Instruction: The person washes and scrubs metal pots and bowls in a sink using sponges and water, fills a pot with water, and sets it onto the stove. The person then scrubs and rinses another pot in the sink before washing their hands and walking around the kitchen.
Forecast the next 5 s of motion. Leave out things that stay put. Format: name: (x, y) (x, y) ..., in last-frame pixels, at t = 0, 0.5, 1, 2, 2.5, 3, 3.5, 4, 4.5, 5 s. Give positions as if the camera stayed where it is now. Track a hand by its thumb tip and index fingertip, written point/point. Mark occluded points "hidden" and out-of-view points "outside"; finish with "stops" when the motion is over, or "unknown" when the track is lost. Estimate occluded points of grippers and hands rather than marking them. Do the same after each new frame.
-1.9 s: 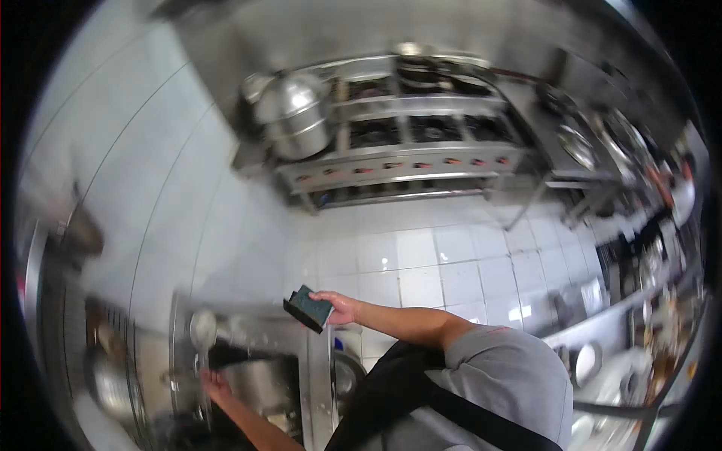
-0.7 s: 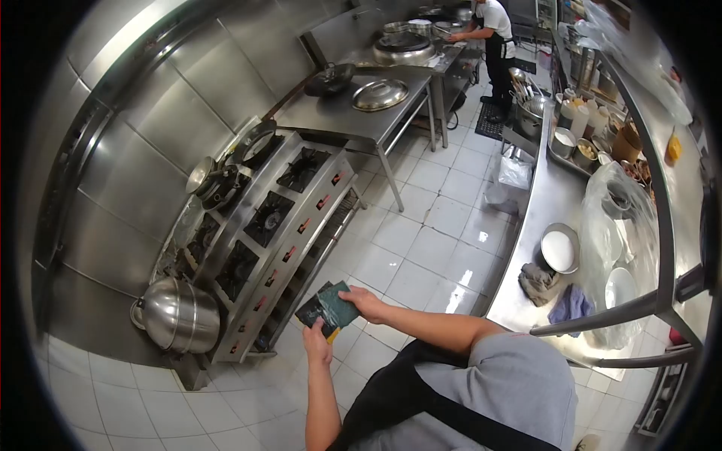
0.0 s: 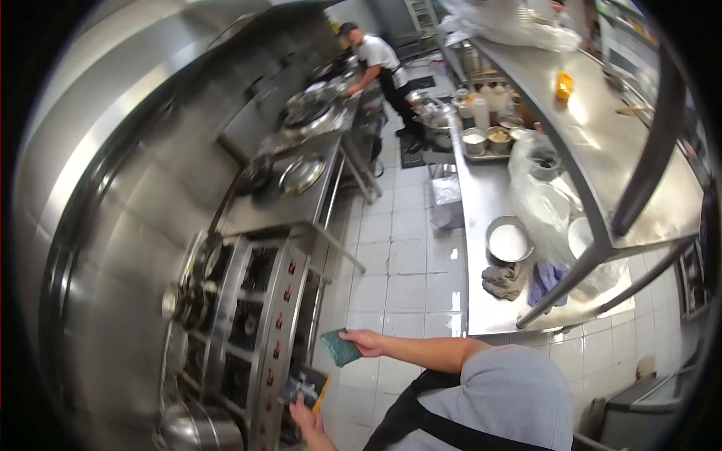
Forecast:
green scouring pad: (341, 346) (349, 373) (348, 388) (363, 357) (334, 354) (316, 409) hidden hidden hidden outside
black and yellow sponge: (305, 388) (323, 389) (322, 404) (343, 368) (310, 376) (303, 436) outside outside outside outside
left hand: (300, 391)/(298, 386) (316, 392)/(315, 387) (314, 410)/(313, 405) outside (329, 393)/(303, 387) (293, 442)/(295, 442) outside outside outside outside
right hand: (340, 332)/(333, 336) (338, 361)/(339, 362) (333, 386)/(339, 377) (351, 363)/(353, 353) (322, 364)/(326, 351) (301, 401)/(304, 411) outside/(306, 450) outside outside unknown

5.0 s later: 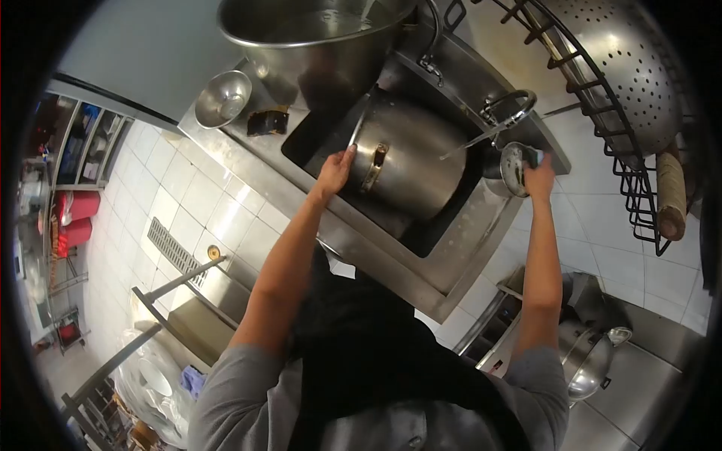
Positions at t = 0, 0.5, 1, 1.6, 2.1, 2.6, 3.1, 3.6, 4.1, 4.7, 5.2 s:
green scouring pad: (530, 159) (443, 124) (414, 115) (428, 139) (423, 156) (449, 107) hidden hidden hidden hidden hidden
black and yellow sponge: (522, 167) hidden hidden hidden hidden (430, 135) (399, 129) hidden hidden hidden hidden
steel pot with brass handles: (408, 156) (407, 155) (417, 165) (414, 162) (410, 160) (411, 155) (413, 179) (405, 179) (406, 183) (407, 184) (414, 170)
left hand: (353, 143)/(354, 157) (374, 129)/(372, 150) (390, 96)/(389, 121) (399, 94)/(393, 107) (400, 90)/(390, 113) (379, 126)/(373, 148) (372, 132)/(383, 146) (360, 136)/(367, 161) (360, 132)/(367, 158) (361, 131)/(369, 156) (372, 134)/(379, 139)
right hand: (527, 159)/(542, 150) (437, 128)/(446, 111) (427, 117)/(400, 112) (433, 148)/(422, 129) (430, 161)/(422, 140) (440, 102)/(455, 92) (394, 102)/(419, 97) (408, 101)/(419, 102) (418, 102)/(425, 99) (411, 103)/(417, 100) (396, 105)/(402, 107)

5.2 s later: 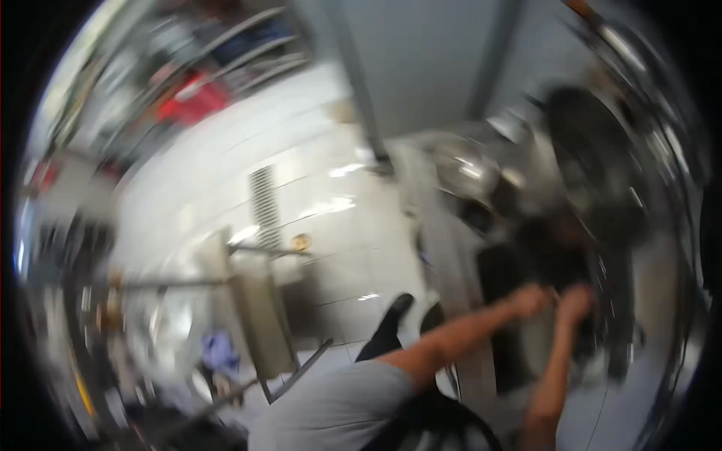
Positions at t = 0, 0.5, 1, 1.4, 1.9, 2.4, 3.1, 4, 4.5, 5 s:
black and yellow sponge: hidden hidden hidden (565, 287) (538, 317) (563, 317) (573, 326) (582, 352) hidden hidden
steel pot with brass handles: (544, 336) (545, 334) (538, 319) (537, 317) (551, 321) (539, 313) (541, 311) (542, 316) (538, 309) (535, 311)
left hand: (548, 299)/(545, 302) (553, 291)/(535, 306) (549, 290)/(535, 298) (560, 282)/(543, 291) (549, 285)/(530, 296) (552, 272)/(534, 286) (551, 273)/(535, 286) (555, 277)/(537, 286) (542, 290)/(525, 298) (546, 290)/(528, 299)
right hand: (569, 282)/(570, 285) (579, 279)/(583, 277) (572, 281)/(573, 280) (577, 282)/(579, 282) (556, 303)/(560, 300) (566, 312)/(570, 304) (571, 315)/(573, 312) (585, 348)/(598, 340) (560, 323)/(574, 314) (565, 322)/(579, 314)

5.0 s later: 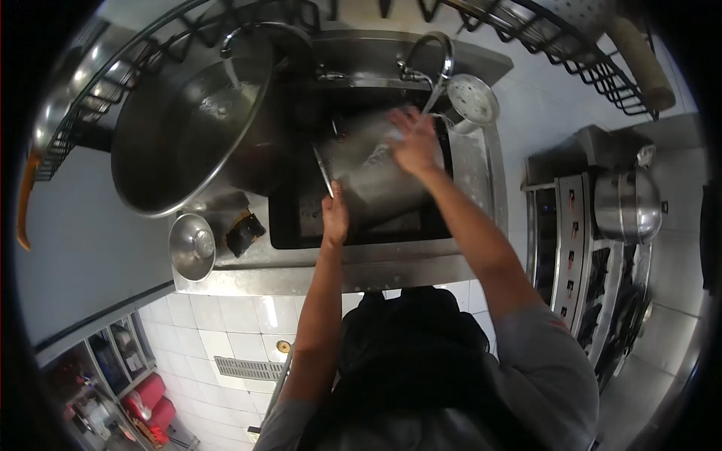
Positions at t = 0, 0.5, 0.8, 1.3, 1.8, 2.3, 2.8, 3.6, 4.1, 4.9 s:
green scouring pad: (407, 139) (410, 137) (412, 136) (390, 122) (412, 126) (445, 207) (463, 102) (473, 108) stops
small steel bowl: (192, 246) (192, 246) (192, 246) (192, 246) (192, 246) (192, 246) (192, 246) (192, 246) (192, 246) (221, 258)
chrome gooseneck faucet: (432, 51) (432, 51) (432, 51) (432, 51) (432, 51) (425, 75) (428, 61) stops
left hand: (335, 178)/(342, 200) (322, 149)/(334, 156) (318, 146)/(328, 158) (313, 147)/(322, 171) (318, 152)/(315, 153) (445, 99)/(445, 112) (397, 162)/(396, 160) (261, 276)/(273, 276) (211, 309)/(220, 304) (202, 269)/(199, 277)
right hand: (392, 146)/(387, 124) (375, 157)/(371, 133) (400, 143)/(401, 125) (386, 134)/(382, 113) (408, 134)/(411, 109) (455, 215)/(445, 192) (475, 106)/(472, 83) (372, 95)/(370, 100) (340, 56)/(342, 62) (285, 243)/(287, 238)

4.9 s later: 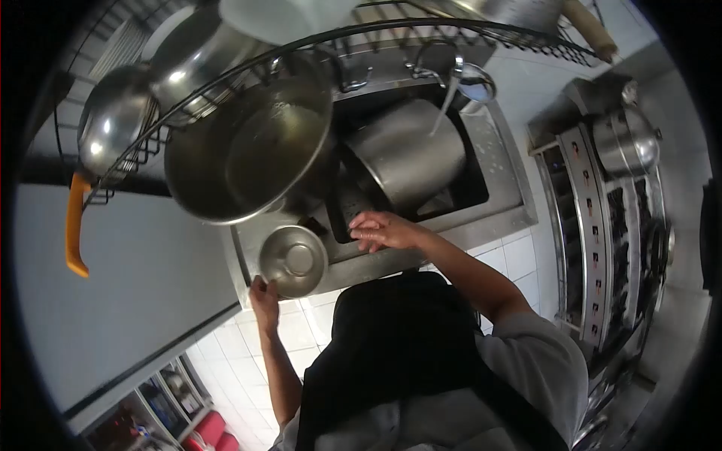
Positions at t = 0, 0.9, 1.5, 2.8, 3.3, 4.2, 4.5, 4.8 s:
large steel stockpot: (250, 147) (250, 147) (250, 147) (260, 172) (282, 181) (361, 269) (406, 299) (479, 322)
small steel bowl: (292, 260) (461, 198) (498, 141) stops
left hand: (272, 277)/(271, 285) (437, 207)/(435, 208) (452, 206)/(453, 203) (167, 177)/(187, 171) (185, 154)/(210, 153) (285, 170)/(304, 174) (331, 208)/(340, 203) (457, 253)/(437, 237)
right hand: (359, 227)/(357, 225) (449, 69)/(449, 65) (515, 174)/(503, 171) (361, 115)/(351, 121) (397, 166)/(386, 168) (458, 324)/(445, 315) (488, 334)/(473, 328) (529, 349)/(518, 341)

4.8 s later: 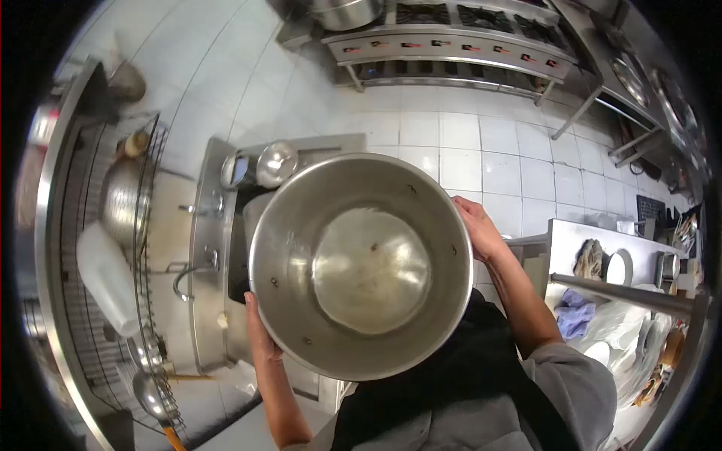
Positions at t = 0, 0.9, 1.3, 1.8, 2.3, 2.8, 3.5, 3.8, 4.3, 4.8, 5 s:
large steel stockpot: (361, 267) (489, 58) (487, 14) outside outside outside outside outside outside stops
left hand: (245, 290)/(266, 282) (416, 19)/(425, 40) outside outside outside outside outside outside outside (331, 70)/(335, 73) (380, 85)/(379, 93)
right hand: (448, 201)/(438, 211) (558, 68)/(547, 72) (547, 31)/(539, 34) outside outside outside outside outside outside outside (392, 25)/(396, 27)

